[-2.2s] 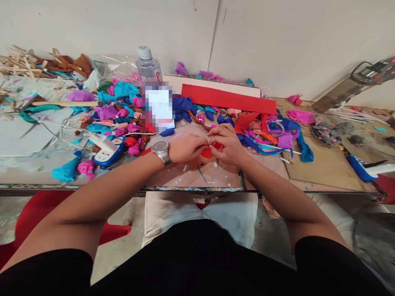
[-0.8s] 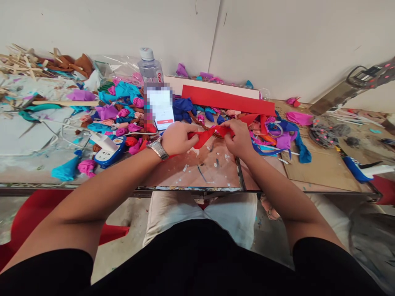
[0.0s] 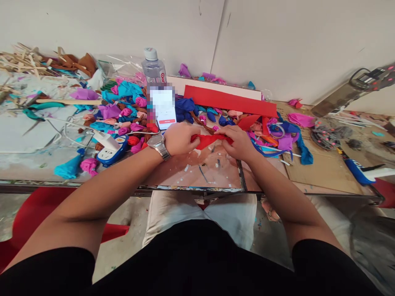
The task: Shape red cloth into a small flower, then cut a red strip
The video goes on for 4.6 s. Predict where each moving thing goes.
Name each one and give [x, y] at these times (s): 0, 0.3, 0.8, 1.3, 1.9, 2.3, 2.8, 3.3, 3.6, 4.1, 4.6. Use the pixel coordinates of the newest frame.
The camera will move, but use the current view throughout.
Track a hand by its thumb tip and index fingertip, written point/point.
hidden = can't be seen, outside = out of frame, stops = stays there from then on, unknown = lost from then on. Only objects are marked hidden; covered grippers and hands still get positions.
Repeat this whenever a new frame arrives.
red cloth strip: [209, 141] [211, 145] [212, 146] [217, 148] [213, 153] [209, 154] [206, 155] [203, 145] [200, 147] [205, 152] [207, 153]
left hand: [197, 139]/[194, 140] [197, 139]/[194, 141] [197, 139]/[194, 141] [200, 142]/[197, 145] [205, 149]/[203, 153] [204, 150]/[202, 152] [203, 150]/[204, 154] [188, 137]/[190, 138] [184, 130]/[187, 133] [199, 144]/[197, 146] [204, 148]/[200, 149]
right hand: [223, 141]/[214, 136] [225, 146]/[214, 140] [226, 147]/[215, 140] [233, 149]/[217, 137] [227, 132]/[222, 137] [214, 146]/[213, 143] [212, 151]/[210, 149] [218, 147]/[216, 148] [217, 154]/[216, 155] [212, 153]/[210, 149] [212, 150]/[210, 146]

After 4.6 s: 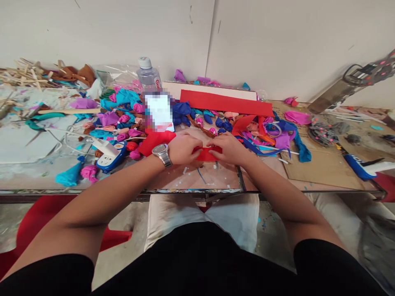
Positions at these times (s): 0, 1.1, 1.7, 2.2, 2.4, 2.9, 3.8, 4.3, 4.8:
red cloth strip: [204, 155] [203, 158] [203, 159] [203, 159] [203, 159] [203, 159] [202, 155] [199, 149] [194, 150]
left hand: [201, 150]/[198, 151] [200, 153]/[200, 155] [203, 151]/[202, 155] [202, 153]/[198, 156] [202, 152]/[198, 156] [202, 152]/[197, 157] [203, 149]/[198, 155] [187, 137]/[185, 141] [181, 133]/[180, 139]
right hand: [210, 152]/[207, 148] [206, 155]/[207, 154] [206, 153]/[206, 154] [206, 153]/[206, 153] [207, 152]/[205, 153] [206, 154]/[205, 153] [208, 149]/[206, 149] [213, 147]/[213, 149] [216, 154]/[215, 156]

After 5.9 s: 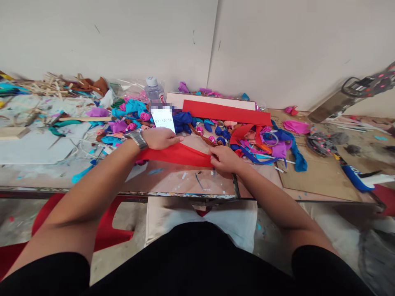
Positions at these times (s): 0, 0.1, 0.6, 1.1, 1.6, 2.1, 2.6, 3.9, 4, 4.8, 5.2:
red cloth strip: [179, 155] [177, 153] [199, 165] [201, 162] [204, 160] [202, 160] [205, 159] [205, 162] [206, 163] [203, 156] [203, 160]
left hand: [184, 140]/[170, 147] [180, 137]/[166, 145] [201, 153]/[199, 152] [200, 155]/[203, 154] [201, 155]/[202, 156] [200, 153]/[199, 155] [203, 152]/[202, 154] [205, 156]/[203, 159] [206, 158]/[204, 160] [193, 153]/[199, 152] [203, 154]/[204, 157]
right hand: [212, 159]/[212, 161] [211, 159]/[210, 161] [204, 159]/[204, 158] [206, 160]/[206, 160] [208, 156]/[206, 156] [207, 156]/[205, 156] [210, 155]/[206, 153] [209, 156]/[207, 158] [209, 157]/[208, 159] [211, 153]/[210, 153] [208, 156]/[206, 157]

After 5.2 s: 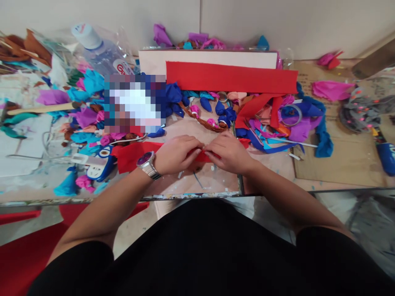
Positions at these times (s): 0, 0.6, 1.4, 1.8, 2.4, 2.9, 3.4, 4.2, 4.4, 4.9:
red cloth strip: [200, 158] [202, 158] [202, 154] [203, 158] [197, 164] [194, 166] [197, 162] [202, 159] stops
left hand: [200, 151]/[201, 151] [200, 155]/[200, 154] [198, 156]/[200, 154] [199, 159]/[200, 158] [200, 156]/[198, 161] [199, 156]/[199, 160] [200, 154]/[199, 158] [200, 152]/[200, 153] [201, 153]/[200, 154] [199, 155]/[197, 160]

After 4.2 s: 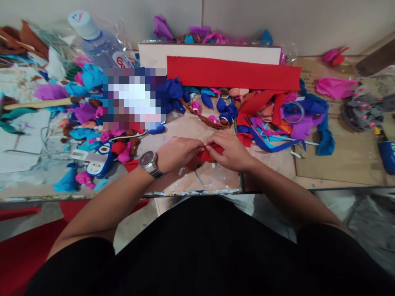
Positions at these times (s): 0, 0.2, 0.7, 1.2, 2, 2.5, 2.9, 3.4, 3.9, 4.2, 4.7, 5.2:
red cloth strip: [203, 156] [204, 155] [203, 157] [195, 162] [197, 157] [201, 156] [202, 156] [201, 157] [203, 155] stops
left hand: [201, 149]/[201, 150] [202, 151]/[201, 152] [200, 152]/[198, 157] [199, 156]/[197, 161] [200, 152]/[197, 157] [199, 150]/[198, 152] [202, 153]/[199, 154] [202, 149]/[200, 154] [202, 151]/[202, 151] [203, 149]/[203, 150] [201, 151]/[202, 152] [191, 150]/[196, 152]
right hand: [207, 148]/[207, 149] [209, 148]/[209, 149] [208, 152]/[205, 151] [207, 155]/[198, 153] [205, 151]/[203, 150] [206, 149]/[205, 150] [206, 150]/[206, 151] [206, 150]/[205, 150] [208, 151]/[208, 153] [209, 151]/[208, 151] [208, 152]/[207, 152] [211, 150]/[211, 151]

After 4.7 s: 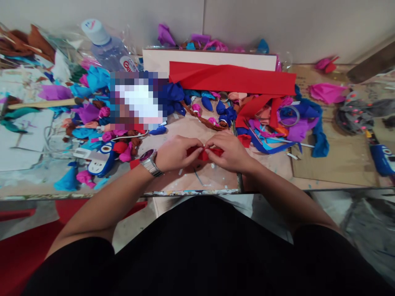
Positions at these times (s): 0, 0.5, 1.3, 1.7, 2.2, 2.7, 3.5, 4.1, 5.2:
red cloth strip: [204, 155] [202, 153] [201, 157] [200, 158] [194, 159] [195, 157] [202, 154] [205, 153] [214, 154]
left hand: [201, 151]/[202, 152] [191, 150]/[196, 152] [200, 157]/[197, 159] [200, 156]/[196, 160] [193, 154]/[199, 158] [200, 150]/[197, 156] [200, 151]/[197, 154] [201, 150]/[199, 152] [201, 160]/[204, 162]
right hand: [207, 152]/[207, 152] [211, 150]/[211, 151] [205, 152]/[206, 153] [203, 153]/[202, 152] [204, 153]/[200, 153] [204, 152]/[201, 151] [205, 151]/[203, 150] [206, 150]/[205, 151] [218, 138]/[213, 132]

